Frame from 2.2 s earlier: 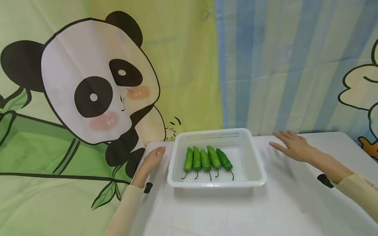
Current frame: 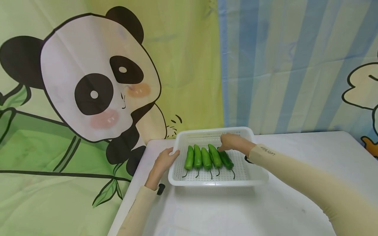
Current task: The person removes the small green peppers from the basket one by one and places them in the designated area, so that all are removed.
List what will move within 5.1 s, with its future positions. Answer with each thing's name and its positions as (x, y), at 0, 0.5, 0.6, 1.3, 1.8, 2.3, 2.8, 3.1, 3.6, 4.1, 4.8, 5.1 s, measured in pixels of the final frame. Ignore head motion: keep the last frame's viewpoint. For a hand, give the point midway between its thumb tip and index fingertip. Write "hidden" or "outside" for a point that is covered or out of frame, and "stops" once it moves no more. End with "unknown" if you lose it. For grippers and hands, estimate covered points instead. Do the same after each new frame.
dark green pepper: (226, 159) (228, 159) (230, 157) (231, 156) (230, 151) (233, 145) (243, 142) (253, 141) (269, 140) (274, 151) (273, 159) (273, 160)
right hand: (220, 150) (220, 151) (220, 151) (221, 151) (222, 143) (225, 135) (236, 133) (246, 132) (262, 131) (269, 143) (270, 152) (269, 152)

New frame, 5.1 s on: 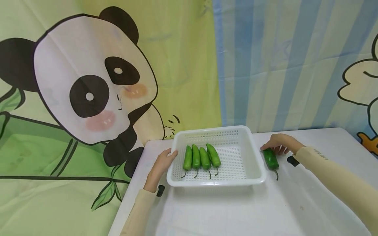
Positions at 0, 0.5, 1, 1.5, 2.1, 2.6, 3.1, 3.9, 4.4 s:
right hand: (267, 151) (266, 150) (264, 142) (260, 136) (248, 131) (232, 133) (216, 142) (209, 149) (208, 151)

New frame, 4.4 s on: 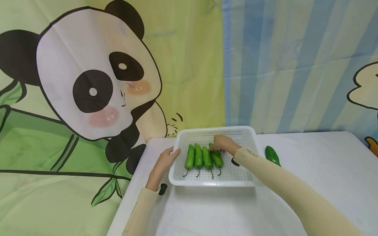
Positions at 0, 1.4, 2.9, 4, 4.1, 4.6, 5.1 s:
light green pepper: (216, 157) (221, 156) (227, 154) (241, 149) (242, 148) (250, 147) (259, 149)
right hand: (211, 151) (217, 149) (222, 145) (235, 139) (236, 139) (244, 138) (253, 140)

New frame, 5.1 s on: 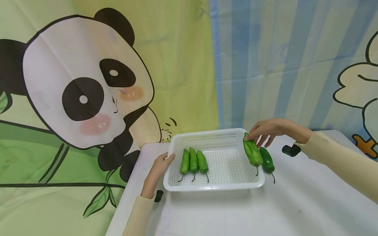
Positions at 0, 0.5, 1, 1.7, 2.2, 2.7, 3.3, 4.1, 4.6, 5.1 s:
light green pepper: (252, 151) (265, 153) (276, 155) (281, 160) (279, 160) stops
right hand: (246, 142) (257, 143) (269, 145) (277, 151) (276, 151) (274, 152) (275, 151) (275, 149) (271, 143) (262, 138)

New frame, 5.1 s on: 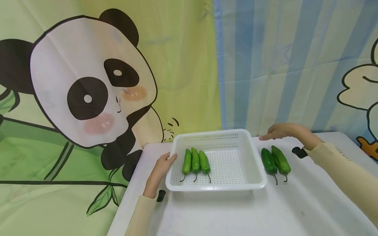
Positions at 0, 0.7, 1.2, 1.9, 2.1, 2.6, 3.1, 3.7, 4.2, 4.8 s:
light green pepper: (204, 162) (204, 162) (204, 162) (204, 162) (204, 162) (204, 162) (205, 162) (207, 162) (209, 161) (213, 157)
right hand: (265, 139) (250, 137) (226, 144) (210, 154) (208, 155) (204, 155) (201, 156) (201, 156) (205, 155) (208, 150)

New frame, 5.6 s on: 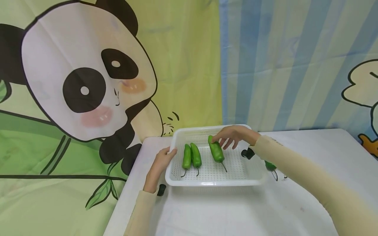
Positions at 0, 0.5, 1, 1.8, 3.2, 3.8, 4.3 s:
light green pepper: (216, 149) (223, 143) (234, 139) (256, 138) (295, 155) (293, 156) hidden
right hand: (212, 142) (219, 136) (230, 131) (253, 130) (293, 146) (291, 148) unknown

